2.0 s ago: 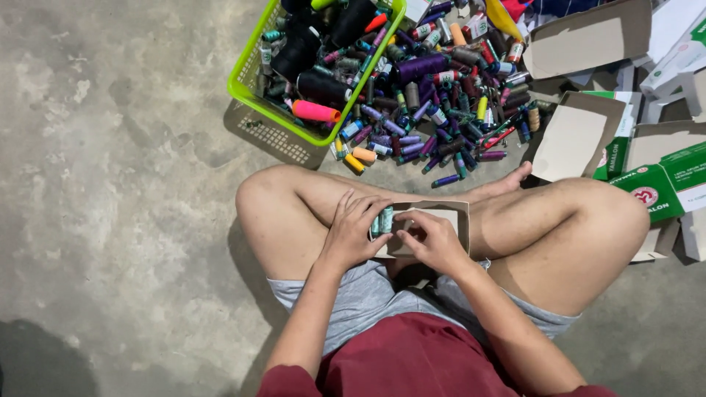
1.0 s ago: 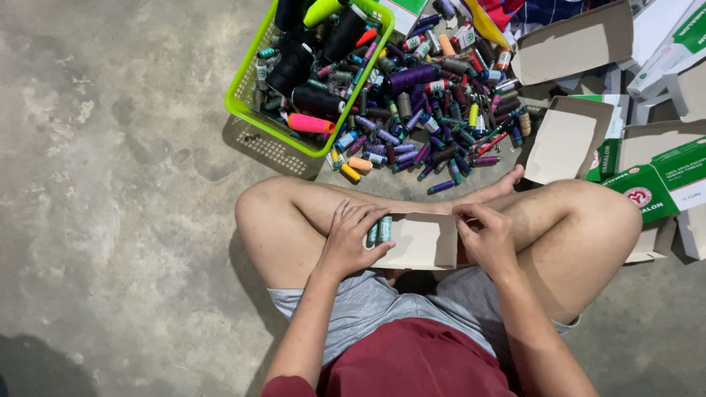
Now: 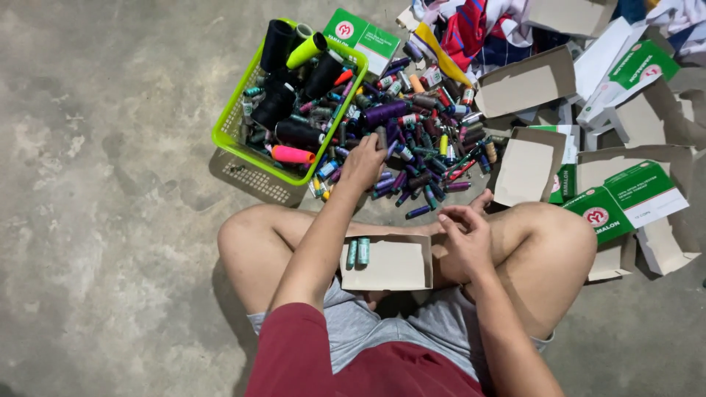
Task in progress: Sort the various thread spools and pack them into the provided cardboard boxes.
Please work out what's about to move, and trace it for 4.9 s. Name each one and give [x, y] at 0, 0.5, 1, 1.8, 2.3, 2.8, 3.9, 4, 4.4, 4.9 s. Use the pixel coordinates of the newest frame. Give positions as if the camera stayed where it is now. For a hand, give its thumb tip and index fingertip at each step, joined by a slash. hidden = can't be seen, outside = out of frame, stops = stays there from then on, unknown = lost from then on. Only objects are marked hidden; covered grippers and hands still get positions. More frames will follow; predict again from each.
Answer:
teal green thread spool: hidden hidden [386, 165] [380, 191] [383, 192] [384, 196] [383, 192] [381, 195] [359, 176] [363, 177]
left hand: [382, 164]/[383, 155] [381, 166]/[371, 162] [379, 173]/[374, 164] [375, 200]/[372, 178] [377, 201]/[373, 179] [373, 189]/[376, 187] [382, 198]/[380, 183] [380, 197]/[378, 183] [357, 174]/[356, 167] [364, 177]/[361, 170]
right hand: [442, 216]/[444, 207] [438, 214]/[441, 207] [437, 216]/[439, 210] [391, 199]/[390, 179] [412, 180]/[417, 167] [384, 204]/[387, 185] [381, 205]/[386, 187] [378, 207]/[383, 191] [426, 176]/[428, 168] [455, 165]/[460, 162]

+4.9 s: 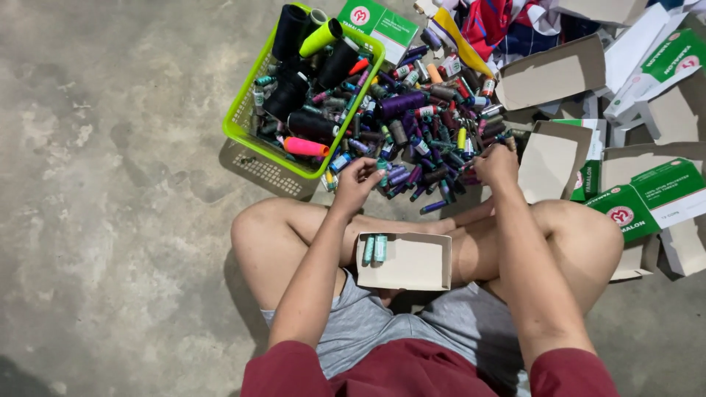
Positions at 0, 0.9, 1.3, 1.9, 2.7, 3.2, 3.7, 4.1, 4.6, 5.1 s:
red thread snips: [474, 163] [466, 169] [435, 167] [436, 170] [422, 178] [410, 186] [407, 191] [413, 174] [403, 176] [403, 175]
left hand: [383, 172]/[380, 164] [391, 181]/[386, 172] [396, 186]/[390, 176] [396, 185]/[391, 175] [387, 178]/[390, 173] [388, 179]/[394, 173] [389, 180]/[391, 180] stops
right hand: [475, 160]/[480, 157] [465, 166]/[468, 155] [414, 174]/[417, 166] [412, 175]/[410, 174] [406, 184]/[405, 185] [400, 187]/[399, 188] [394, 195]/[394, 192] [403, 180]/[405, 172] [400, 180]/[399, 165] [402, 178]/[400, 166]

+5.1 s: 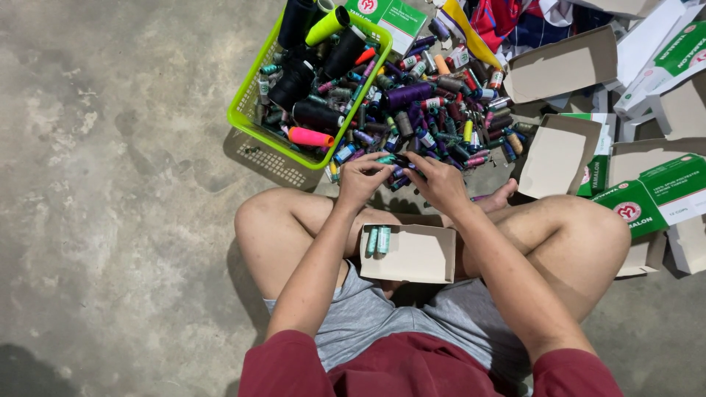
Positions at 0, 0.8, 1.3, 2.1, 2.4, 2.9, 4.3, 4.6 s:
teal green thread spool: [385, 160] [386, 161] [387, 162] [401, 165] [406, 164] [413, 166] [395, 239] [395, 239]
red thread snips: [408, 164] [417, 162] [438, 154] [479, 156] stops
left hand: [392, 169]/[393, 166] [392, 169]/[392, 167] [393, 170]/[394, 168] [394, 169]/[395, 169] [383, 159]/[385, 159] [389, 160]/[381, 161] [399, 180]/[397, 182] [397, 180]/[397, 181]
right hand: [407, 168]/[405, 155] [409, 166]/[413, 152] [437, 161]/[437, 144] [411, 171]/[411, 163] [415, 167]/[416, 160] [425, 165]/[423, 157] [439, 224]/[444, 210] [449, 226]/[440, 216]

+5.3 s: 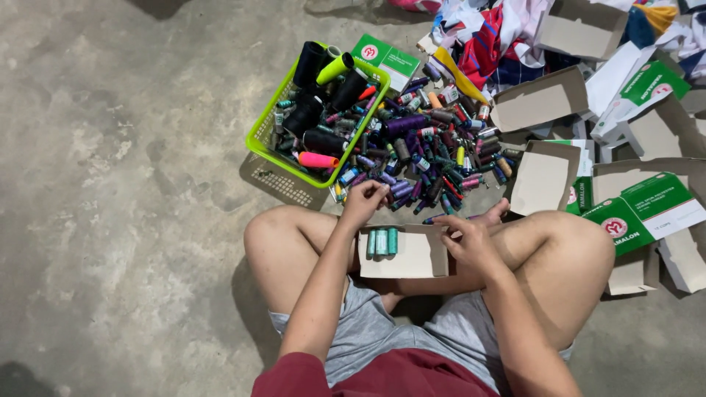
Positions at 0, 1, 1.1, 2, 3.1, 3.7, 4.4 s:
open cardboard box tray: [404, 251] [412, 266] [412, 265] [406, 249] [410, 222] [404, 216] [410, 176]
thin teal thread spool: [371, 243] [406, 260] [413, 258] [368, 250] hidden [402, 204] [388, 191]
pale mint thread spool: [382, 241] [432, 253] [426, 254] [378, 248] hidden [416, 205] [402, 180]
teal green thread spool: [393, 240] [444, 249] [441, 249] [389, 246] hidden [432, 214] [431, 167]
left hand: [387, 187]/[388, 191] [393, 202]/[393, 201] [393, 201]/[393, 201] [391, 199]/[391, 198] [414, 203]/[405, 208] [392, 201]/[384, 188] [374, 182]/[371, 186]
right hand: [443, 233]/[432, 221] [448, 234]/[437, 226] [447, 234]/[437, 226] [447, 229]/[436, 218] [419, 216]/[418, 215] [419, 220]/[424, 203] [434, 169]/[441, 158]

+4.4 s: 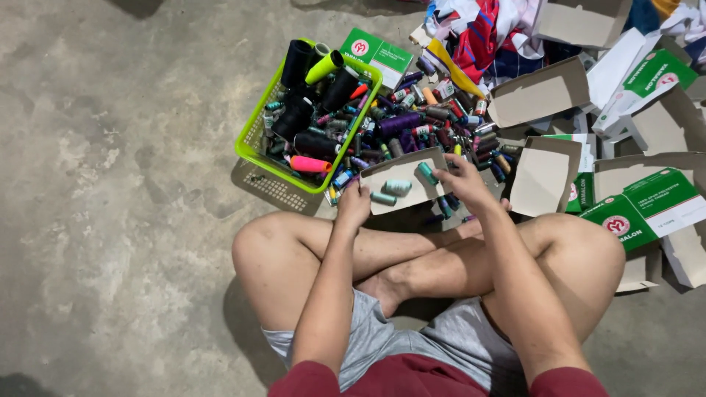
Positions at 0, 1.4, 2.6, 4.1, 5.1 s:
open cardboard box tray: [405, 181] [397, 186] [397, 189] [400, 184] [456, 141]
thin teal thread spool: [383, 198] [375, 180] hidden hidden [421, 122]
pale mint thread spool: [397, 186] [399, 179] [395, 187] [367, 176] [432, 121]
teal green thread spool: [427, 173] [422, 181] [418, 184] [376, 175] [441, 125]
left hand: [368, 187]/[366, 190] [385, 192]/[367, 173] [396, 193]/[386, 186] [380, 192]/[384, 180] [401, 214]/[407, 201]
right hand: [430, 173]/[437, 160] [434, 182]/[435, 169] [431, 183]/[428, 171] [433, 180]/[432, 168] [496, 158]/[505, 150]

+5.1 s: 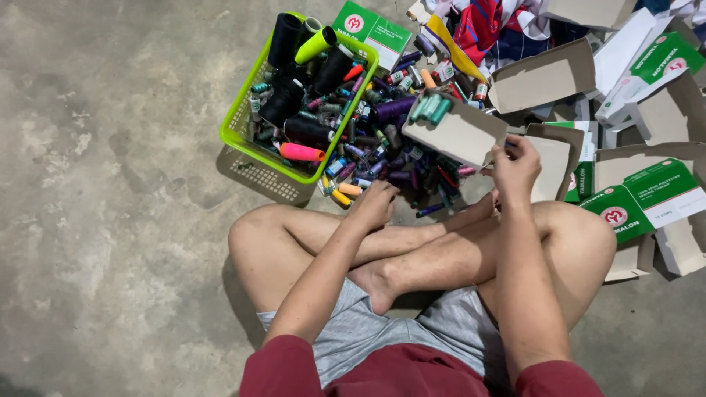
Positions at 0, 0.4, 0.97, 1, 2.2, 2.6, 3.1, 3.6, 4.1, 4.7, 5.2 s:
open cardboard box tray: [456, 129] [509, 128] [461, 178] [459, 180] [412, 195] [456, 146] [486, 113] [473, 124] [461, 134] [451, 160] [423, 198]
thin teal thread spool: [419, 108] [472, 101] [418, 170] [415, 175] [375, 192] [420, 128] [461, 83] [486, 137] [475, 142] [464, 160] [435, 195]
pale mint thread spool: [430, 107] [486, 101] [428, 166] [425, 170] [384, 187] [431, 126] [474, 85] [497, 139] [487, 143] [476, 156] [443, 189]
teal green thread spool: [440, 111] [497, 107] [438, 166] [435, 171] [393, 187] [441, 130] [483, 93] [506, 144] [497, 147] [487, 157] [453, 187]
left hand: [396, 205]/[402, 191] [433, 217]/[439, 201] [397, 170]/[406, 164] [395, 170]/[404, 164] [372, 185]/[371, 184] [396, 202]/[400, 199] [408, 185]/[408, 182] [445, 179]/[439, 172] [421, 218]/[421, 215] [414, 193]/[415, 185] [399, 154]/[406, 166]
right hand: [497, 148]/[506, 139] [551, 151]/[556, 143] [510, 183]/[510, 163] [505, 185]/[506, 165] [454, 190]/[450, 175] [498, 167]/[489, 152] [517, 154]/[517, 132] [514, 155]/[509, 140] [502, 153]/[495, 141] [498, 164]/[489, 154] [463, 189]/[463, 192]

